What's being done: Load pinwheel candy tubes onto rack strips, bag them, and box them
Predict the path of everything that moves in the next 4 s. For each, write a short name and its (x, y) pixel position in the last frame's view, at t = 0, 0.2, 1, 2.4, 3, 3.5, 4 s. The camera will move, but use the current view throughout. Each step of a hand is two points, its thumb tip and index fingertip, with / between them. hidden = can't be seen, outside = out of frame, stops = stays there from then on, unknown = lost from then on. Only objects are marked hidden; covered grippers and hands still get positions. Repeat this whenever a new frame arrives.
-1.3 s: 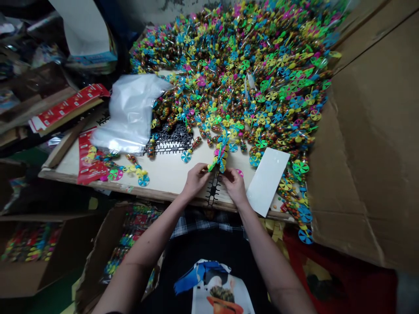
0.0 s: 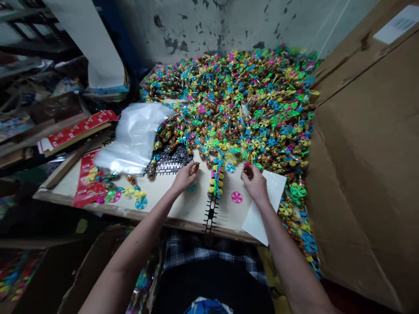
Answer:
candy tube with blue pinwheel: (194, 174) (191, 186) (199, 193) (205, 197) (207, 202) (211, 197) (211, 198)
candy tube with green pinwheel: (248, 170) (239, 189) (223, 203) (220, 196) stops
left hand: (194, 175)/(199, 166) (192, 183)/(198, 178) (198, 198)/(199, 194) (208, 204)/(208, 203) (207, 204)/(210, 199) (209, 203)/(211, 203) (206, 208)/(213, 206)
right hand: (241, 173)/(241, 168) (234, 195)/(235, 193) (219, 208)/(220, 203) (218, 205)/(217, 199) stops

